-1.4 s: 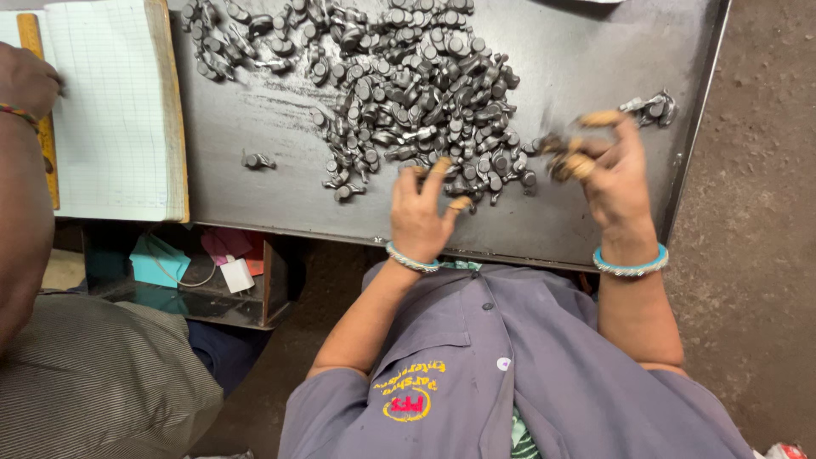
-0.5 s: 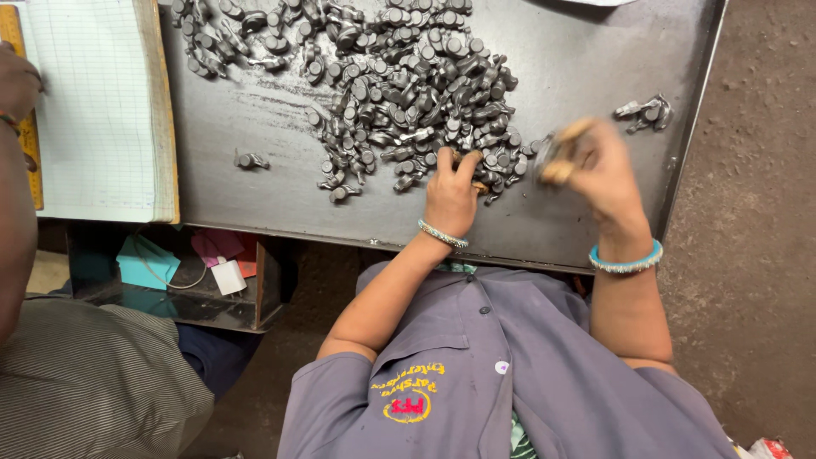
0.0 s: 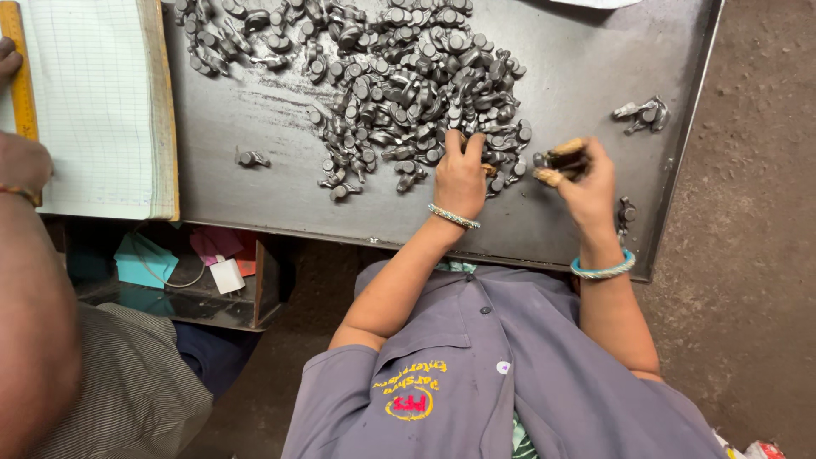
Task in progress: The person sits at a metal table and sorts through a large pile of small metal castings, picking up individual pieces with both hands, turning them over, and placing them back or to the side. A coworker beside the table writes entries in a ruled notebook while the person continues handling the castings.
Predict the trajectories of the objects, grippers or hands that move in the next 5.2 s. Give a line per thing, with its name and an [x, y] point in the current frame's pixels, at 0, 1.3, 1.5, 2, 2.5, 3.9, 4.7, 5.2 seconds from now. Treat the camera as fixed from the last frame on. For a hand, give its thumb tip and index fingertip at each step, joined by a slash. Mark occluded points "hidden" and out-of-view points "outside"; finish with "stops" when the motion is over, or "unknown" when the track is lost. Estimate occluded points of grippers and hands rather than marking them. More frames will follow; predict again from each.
small metal casting: hidden [521, 201] [532, 187] [531, 196] [507, 179] hidden hidden hidden
handful of metal castings: hidden hidden hidden hidden hidden [526, 182] [523, 197] [500, 173]
left hand: [473, 163]/[481, 135] [481, 205]/[486, 183] [469, 199]/[485, 177] [496, 194]/[484, 170] [488, 184]/[494, 175] [478, 188]/[473, 154] [480, 195]/[483, 166] [471, 196]/[472, 174]
right hand: [537, 166]/[555, 148] [525, 213]/[524, 186] [525, 190]/[538, 172] [537, 180]/[520, 180] [519, 177]/[511, 162] [535, 195]/[539, 171] [531, 179]/[522, 178] [513, 179]/[498, 158]

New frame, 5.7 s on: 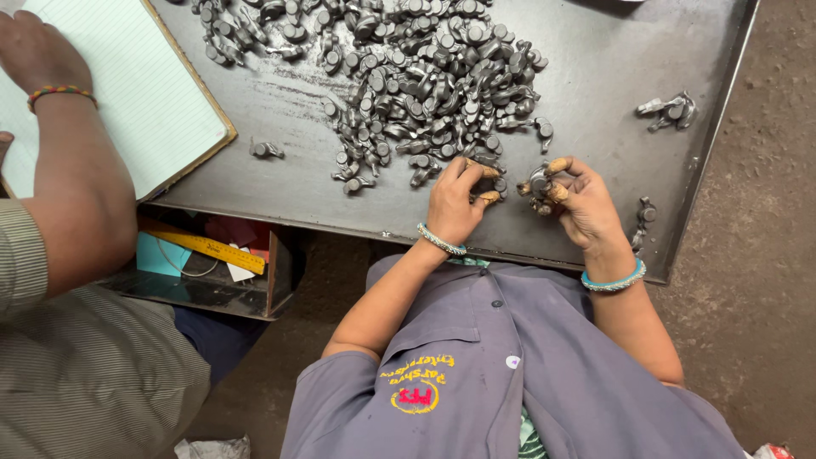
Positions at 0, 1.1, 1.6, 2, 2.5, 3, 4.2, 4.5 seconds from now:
handful of metal castings: [541, 186] [520, 192] [507, 200] [534, 134] hidden hidden hidden hidden
small metal casting: hidden hidden hidden [490, 162] [499, 180] [506, 184] [677, 81] [681, 80]
left hand: [487, 195]/[487, 174] [500, 181]/[507, 166] [496, 175]/[495, 173] [453, 174]/[455, 154] [487, 191]/[478, 162] [488, 199]/[491, 179] [438, 185]/[412, 140] [440, 182]/[419, 137]
right hand: [549, 182]/[552, 169] [519, 192]/[528, 171] [515, 200]/[519, 186] [529, 148]/[548, 127] [519, 174]/[530, 159] [522, 180]/[530, 170] [678, 95]/[693, 91] [489, 166]/[504, 137]

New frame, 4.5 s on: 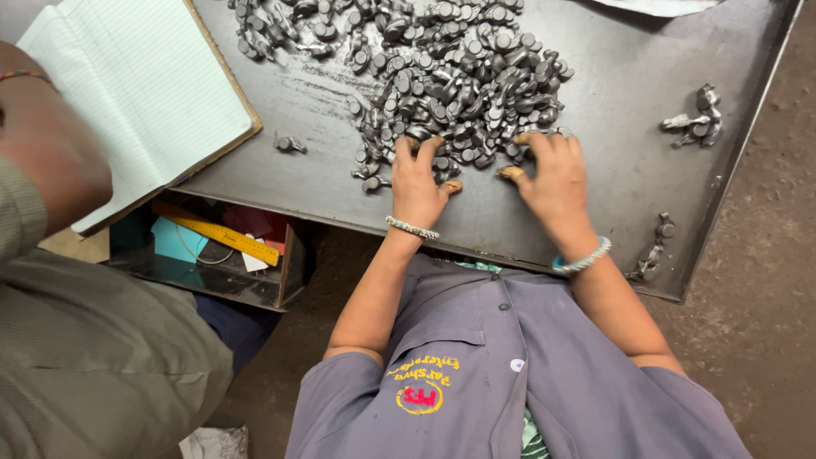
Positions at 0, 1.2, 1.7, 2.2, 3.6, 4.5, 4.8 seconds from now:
handful of metal castings: hidden [579, 131] [561, 173] [538, 210] [562, 173] hidden hidden
left hand: [457, 186]/[439, 140] [501, 207]/[501, 166] [529, 197]/[522, 166] [512, 205]/[511, 188] [511, 174]/[495, 159] [505, 169]/[509, 161] [512, 178]/[514, 172]
right hand: [507, 173]/[524, 145] [556, 146]/[578, 119] [579, 173]/[582, 156] [545, 205]/[546, 201] [563, 180]/[579, 163] [530, 182]/[529, 159] [539, 196]/[537, 172]

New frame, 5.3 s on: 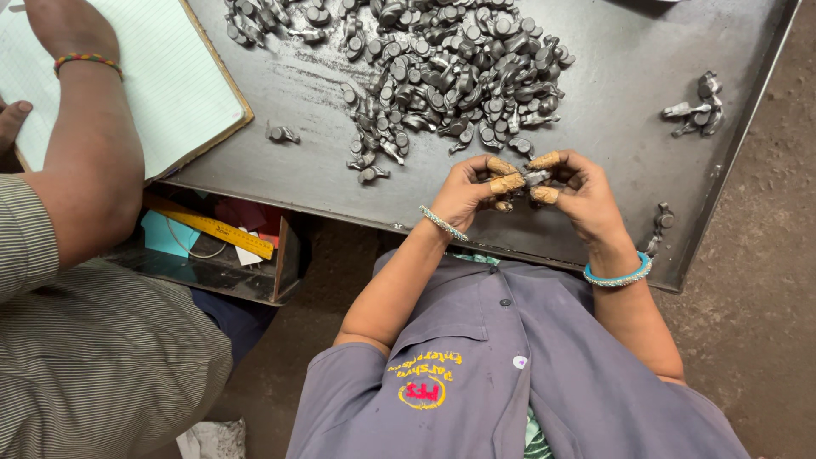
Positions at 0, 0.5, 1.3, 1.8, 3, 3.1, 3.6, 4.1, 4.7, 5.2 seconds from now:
small metal casting: [535, 179] [714, 94] hidden hidden hidden hidden hidden hidden hidden hidden
small metal casting: hidden hidden [543, 149] [557, 123] hidden hidden hidden hidden hidden hidden
handful of metal castings: hidden hidden hidden hidden [557, 171] [564, 179] [537, 201] [505, 191] [532, 179] [553, 123]
left hand: [512, 179]/[515, 170] [459, 158]/[445, 138] [457, 157]/[456, 143] [469, 161]/[459, 149] [493, 170]/[491, 160] [492, 172]/[491, 160] [479, 173]/[477, 158] [467, 169]/[459, 142] [509, 185]/[506, 167] [487, 145]/[494, 78]
right hand: [538, 191]/[537, 167] [705, 107]/[736, 101] [560, 145]/[563, 127] [573, 125]/[580, 108] [551, 179]/[568, 154] [582, 173]/[569, 154] [540, 199]/[529, 192] [509, 199]/[495, 192] [544, 175]/[537, 162] [531, 126]/[545, 90]

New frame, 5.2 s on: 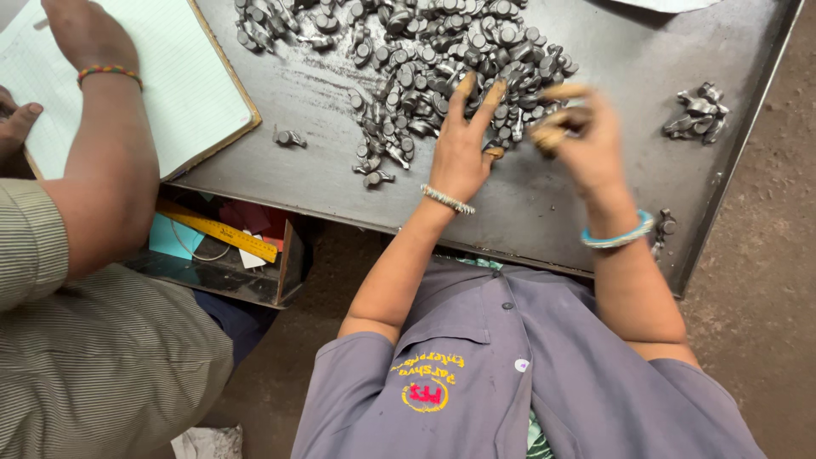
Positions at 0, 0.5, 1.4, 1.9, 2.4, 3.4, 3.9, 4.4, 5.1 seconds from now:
handful of metal castings: hidden hidden [530, 180] [553, 192] [545, 159] [555, 154] hidden hidden hidden
handful of metal castings: hidden hidden hidden hidden hidden hidden [520, 125] [555, 168] [511, 187]
left hand: [490, 151]/[499, 85] [485, 148]/[497, 96] [488, 199]/[483, 158] [493, 197]/[483, 159] [488, 198]/[481, 161] [511, 201]/[507, 160] [491, 189]/[481, 165] [502, 180]/[490, 155] [482, 178]/[472, 144]
right hand: [535, 133]/[549, 98] [509, 156]/[524, 123] [526, 193]/[531, 169] [570, 186]/[556, 175] [521, 174]/[528, 143] [570, 153]/[570, 130] [511, 135]/[523, 115] [564, 167]/[557, 157] [509, 193]/[516, 177]

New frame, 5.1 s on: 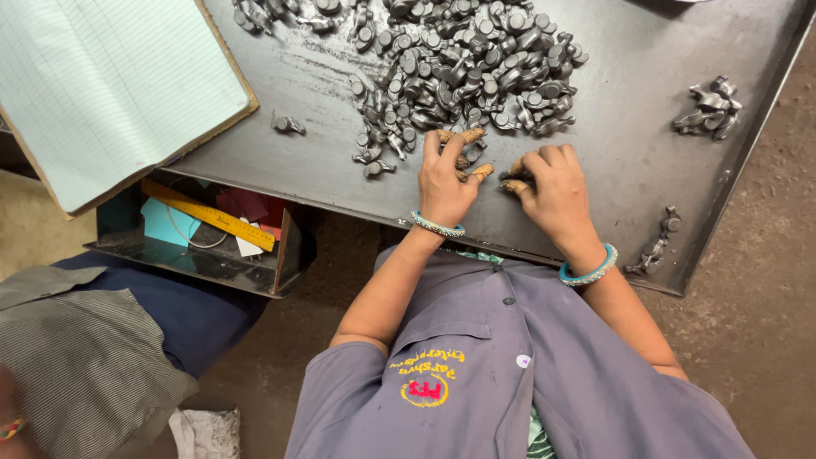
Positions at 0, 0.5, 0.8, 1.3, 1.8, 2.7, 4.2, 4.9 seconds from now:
handful of metal castings: [514, 180] [570, 173] [592, 144] hidden hidden hidden hidden hidden
left hand: [485, 170]/[475, 135] [487, 170]/[477, 130] [493, 172]/[475, 115] [499, 181]/[496, 139] [525, 201]/[529, 156] [502, 182]/[500, 155] [525, 159]/[530, 150] [516, 159]/[518, 104]
right hand: [511, 186]/[519, 170] [593, 161]/[583, 154] [599, 142]/[611, 124] [538, 173]/[560, 158] [570, 181]/[563, 174] [565, 180]/[579, 161] [555, 167]/[542, 166] [558, 125]/[564, 107]

